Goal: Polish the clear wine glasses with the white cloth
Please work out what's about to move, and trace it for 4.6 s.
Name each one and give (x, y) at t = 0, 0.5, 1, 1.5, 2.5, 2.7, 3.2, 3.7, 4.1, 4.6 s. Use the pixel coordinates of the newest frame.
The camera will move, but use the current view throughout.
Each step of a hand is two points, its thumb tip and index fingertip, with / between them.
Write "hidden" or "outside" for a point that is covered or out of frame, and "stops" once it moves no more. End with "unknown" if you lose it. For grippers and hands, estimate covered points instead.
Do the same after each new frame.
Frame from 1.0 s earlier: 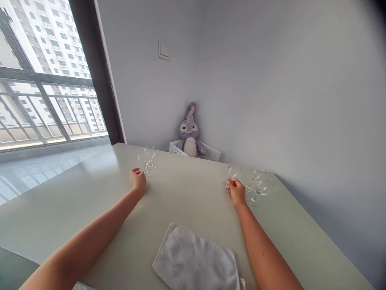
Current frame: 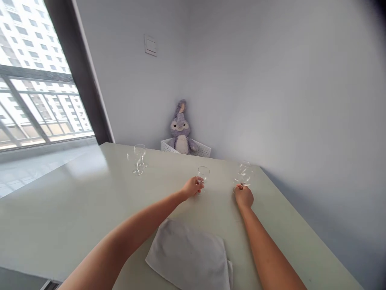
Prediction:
white cloth: (189, 256) (189, 256) (189, 256) (189, 256) (189, 256) (189, 256) (189, 256) (189, 256) (187, 238) (214, 173)
clear wine glass: (203, 178) (148, 177) (129, 170) (123, 168) stops
clear wine glass: (242, 180) (240, 183) (230, 183) (177, 187) (140, 168) stops
clear wine glass: (244, 170) (244, 170) (244, 170) (244, 170) (240, 171) (231, 170) (171, 165) (157, 161) stops
left hand: (204, 187)/(203, 182) (154, 181)/(153, 180) (136, 175)/(135, 173) unknown
right hand: (237, 188)/(236, 185) (237, 189)/(238, 184) (225, 187)/(228, 184) (176, 191)/(176, 188) (236, 176)/(240, 174) (222, 174)/(223, 173) (166, 172)/(166, 169) (170, 203)/(164, 204) (185, 252)/(177, 228) (211, 171)/(211, 166)

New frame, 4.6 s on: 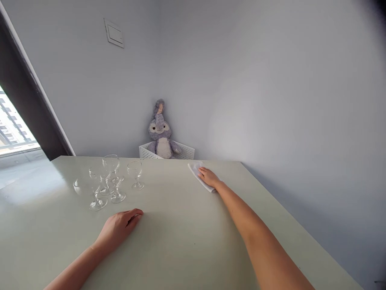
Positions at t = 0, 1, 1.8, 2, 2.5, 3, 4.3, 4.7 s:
white cloth: (201, 176) (242, 198) (196, 210) (198, 210) (199, 211) hidden (192, 221) (181, 227)
clear wine glass: (136, 174) (136, 174) (136, 174) (136, 174) (141, 176) (171, 187) (184, 204) (181, 219)
left hand: (138, 215)/(142, 217) (139, 214)/(143, 215) (138, 203)/(138, 190) (147, 189)/(130, 183) (149, 178)/(136, 173) (178, 191)/(167, 179) (184, 208)/(188, 195) (182, 221)/(178, 227)
right hand: (199, 175)/(198, 169) (238, 196)/(239, 189) (191, 209)/(186, 200) (191, 210)/(187, 200) (193, 206)/(189, 207) unknown

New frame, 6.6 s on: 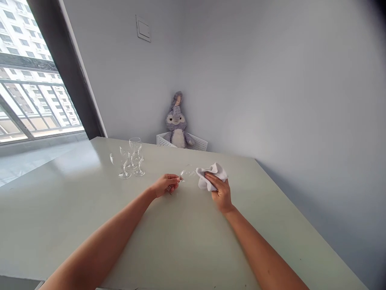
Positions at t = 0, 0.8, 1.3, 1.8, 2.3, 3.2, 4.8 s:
white cloth: (211, 176) (203, 192) (197, 203) (200, 189) (189, 222) (189, 222) hidden
clear wine glass: (186, 174) (194, 186) (188, 179) (182, 173) (188, 187) (244, 169) hidden
left hand: (180, 180)/(182, 183) (194, 191)/(195, 184) (194, 189)/(190, 176) (190, 180)/(182, 168) (195, 194)/(187, 176) (199, 208)/(201, 185) unknown

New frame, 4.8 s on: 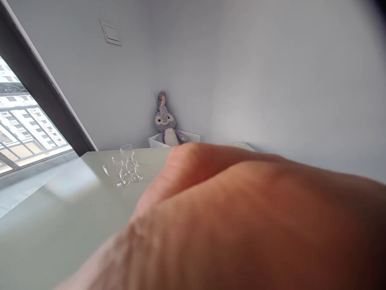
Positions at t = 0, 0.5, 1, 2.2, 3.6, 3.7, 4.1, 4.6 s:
white cloth: hidden hidden hidden (205, 190) (195, 195) (196, 194) (197, 188) (198, 192)
clear wine glass: (133, 168) (133, 168) (133, 168) (134, 168) (191, 184) (193, 185) (196, 181) (194, 185)

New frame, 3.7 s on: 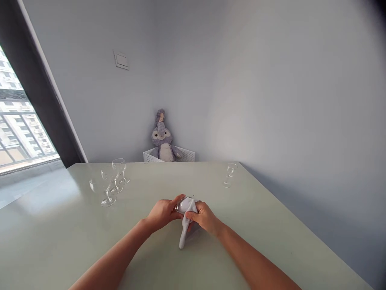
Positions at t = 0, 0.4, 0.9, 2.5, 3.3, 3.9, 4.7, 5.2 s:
white cloth: (186, 217) (188, 211) (190, 215) (197, 194) (184, 214) (197, 202) (166, 232) (167, 230)
clear wine glass: (184, 206) (187, 202) (186, 207) (191, 204) (176, 199) (169, 198) (156, 192) (180, 203)
left hand: (183, 214)/(184, 200) (181, 205)/(185, 195) (183, 208)/(184, 206) (187, 209)/(186, 199) (179, 199)/(177, 190) (168, 191)/(161, 188) (161, 189)/(149, 184) (188, 213)/(176, 192)
right hand: (187, 213)/(185, 217) (193, 198)/(189, 204) (193, 200)/(190, 211) (201, 193)/(201, 194) (183, 210)/(183, 215) (198, 196)/(200, 208) (173, 234)/(169, 224) (185, 209)/(186, 212)

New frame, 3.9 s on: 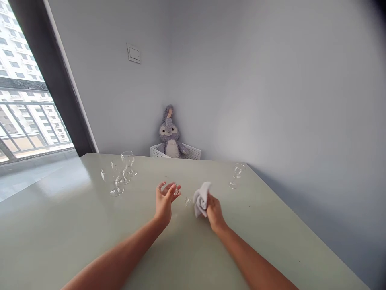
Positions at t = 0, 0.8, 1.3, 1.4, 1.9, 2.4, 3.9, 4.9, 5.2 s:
white cloth: (202, 200) (171, 226) (172, 224) (172, 224) (172, 224) (172, 224) (197, 194) (188, 200) (188, 208)
clear wine glass: (112, 179) (112, 179) (112, 179) (112, 179) (112, 179) (112, 179) (161, 173) (181, 194) (182, 197)
clear wine glass: (175, 193) (163, 187) (186, 199) (194, 192) (223, 175) (230, 173) stops
left hand: (174, 186)/(168, 183) (168, 183)/(156, 178) (194, 209)/(183, 188) (194, 207)/(184, 186) (185, 196)/(181, 185) (164, 187)/(160, 182) (167, 180)/(155, 170) (184, 198)/(180, 182) (186, 200)/(187, 187)
right hand: (204, 194)/(205, 205) (178, 229)/(175, 218) (190, 205)/(191, 209) (195, 200)/(196, 205) (220, 182)/(220, 188) (226, 179)/(226, 182) (204, 183)/(202, 190) (195, 199)/(189, 199) (190, 209)/(182, 205)

